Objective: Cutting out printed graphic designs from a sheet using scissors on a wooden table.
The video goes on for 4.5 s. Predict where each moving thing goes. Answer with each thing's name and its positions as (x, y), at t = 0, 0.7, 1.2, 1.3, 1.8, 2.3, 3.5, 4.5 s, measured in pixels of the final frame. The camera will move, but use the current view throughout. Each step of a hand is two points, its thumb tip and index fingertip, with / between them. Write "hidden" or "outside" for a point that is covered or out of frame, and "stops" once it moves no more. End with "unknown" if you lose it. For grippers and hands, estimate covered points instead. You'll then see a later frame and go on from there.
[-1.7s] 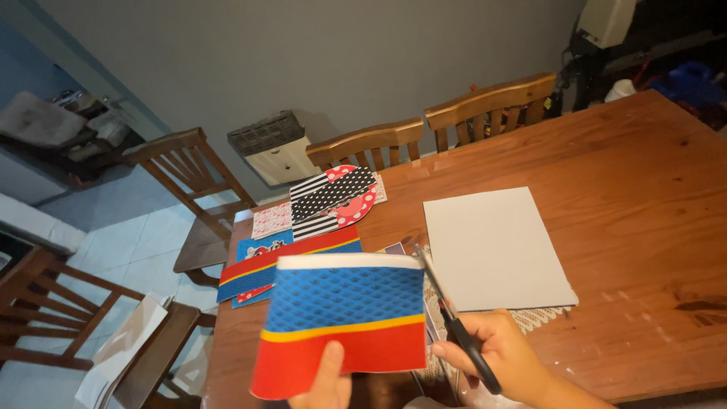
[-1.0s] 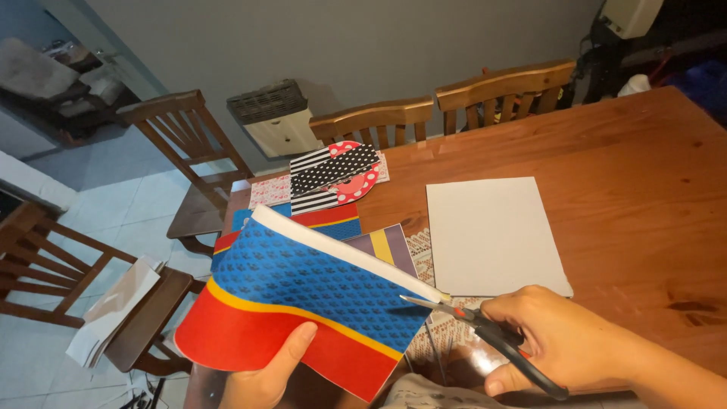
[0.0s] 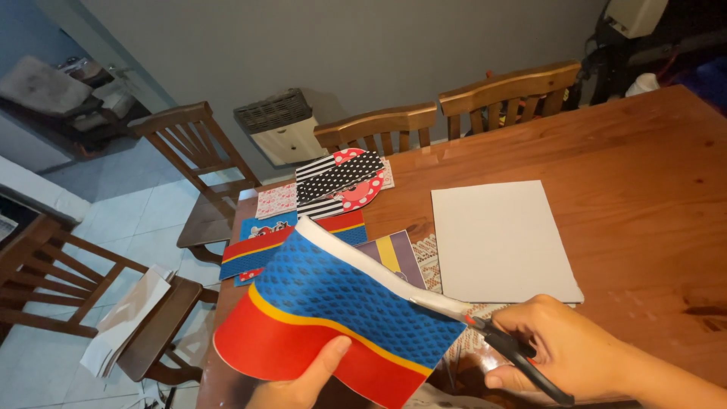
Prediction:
blue, yellow and red printed strip: (335, 316) (347, 321) (361, 324) (361, 324) (378, 332) (392, 337) (389, 316) (334, 296)
left hand: (341, 338)/(305, 312) (353, 340)/(318, 320) (363, 344)/(331, 324) (367, 345)/(335, 327) (381, 351)/(353, 339) (391, 359)/(359, 340) (315, 291)/(334, 256) (328, 318)/(310, 277)
right hand: (481, 379)/(517, 364) (484, 365)/(528, 356) (479, 364)/(527, 362) (479, 367)/(525, 362) (489, 369)/(521, 363) (476, 369)/(514, 366) (476, 352)/(510, 353) (483, 344)/(506, 351)

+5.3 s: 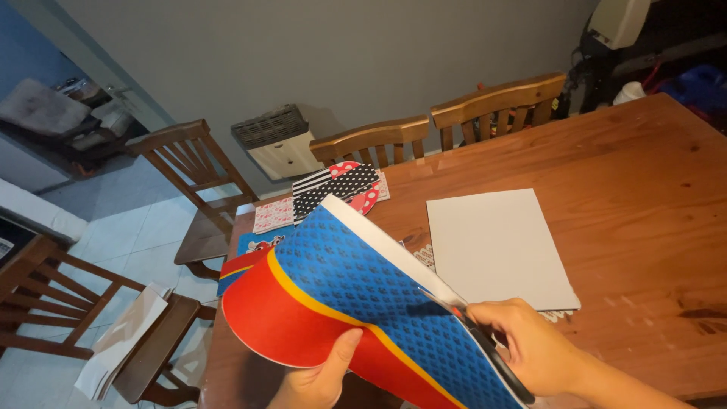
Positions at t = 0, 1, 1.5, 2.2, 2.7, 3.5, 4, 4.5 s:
blue, yellow and red printed strip: (361, 316) (372, 318) (380, 321) (290, 274) (301, 277) (332, 286) (337, 287) (344, 289)
left hand: (354, 337)/(339, 298) (372, 345)/(363, 323) (376, 343)/(391, 350) (321, 315)/(293, 274) (324, 316)/(296, 276) (349, 324)/(341, 292) (357, 329)/(350, 294) (366, 333)/(364, 299)
right hand: (461, 354)/(492, 352) (460, 351)/(489, 357) (475, 344)/(503, 351) (462, 358)/(485, 357) (463, 355)/(484, 360) stops

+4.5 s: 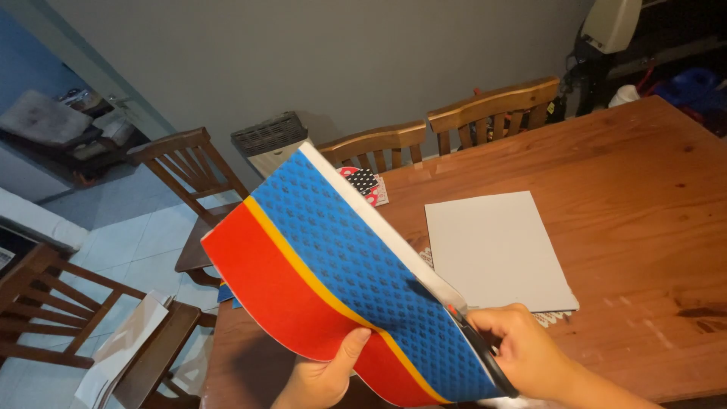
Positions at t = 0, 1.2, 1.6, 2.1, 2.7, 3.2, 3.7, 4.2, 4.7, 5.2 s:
black-handled scissors: (465, 325) (462, 322) (460, 323) (461, 320) (465, 317) (468, 313) (470, 309) (473, 307) (474, 303) (478, 302)
blue, yellow and red printed strip: (341, 293) (356, 307) (356, 307) (367, 310) (380, 318) (391, 323) (400, 328) (410, 335) (411, 337) (416, 338)
left hand: (363, 336)/(361, 302) (332, 312)/(306, 289) (336, 314)/(314, 288) (347, 317)/(321, 290) (364, 324)/(344, 298) (377, 327)/(361, 300) (388, 333)/(376, 317) (396, 340)/(383, 321) (400, 344)/(393, 323) (407, 346)/(403, 328)
right hand: (461, 353)/(485, 356) (456, 343)/(478, 352) (469, 346)/(485, 352) (457, 344)/(481, 354) (453, 339)/(479, 352) (452, 340)/(462, 348) (445, 338)/(459, 344) (447, 338)/(451, 337) (446, 333)/(453, 336) (450, 336)/(465, 339)

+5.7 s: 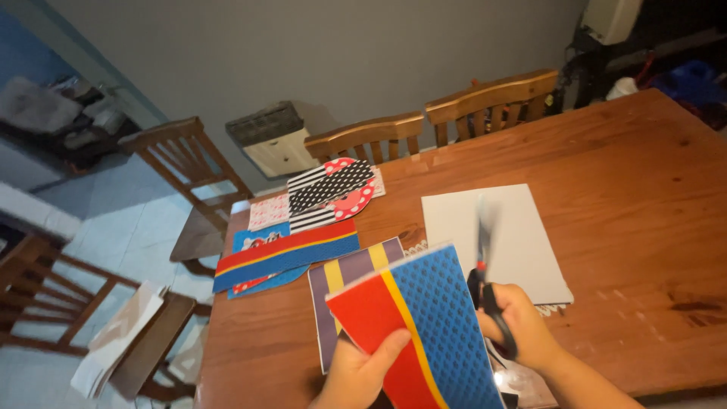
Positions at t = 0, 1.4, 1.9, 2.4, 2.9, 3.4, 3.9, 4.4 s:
black-handled scissors: (485, 284) (498, 294) (453, 400) outside outside outside outside outside
blue, yellow and red printed strip: (415, 332) (287, 255) stops
thin white and black offcut strips: hidden (424, 341) (422, 345) outside hidden hidden hidden hidden
left hand: (400, 330)/(397, 306) (348, 337)/(352, 330) (449, 394)/(450, 391) outside unknown
right hand: (463, 312)/(474, 323) (474, 292)/(504, 287) (439, 407)/(460, 385) outside outside outside outside outside

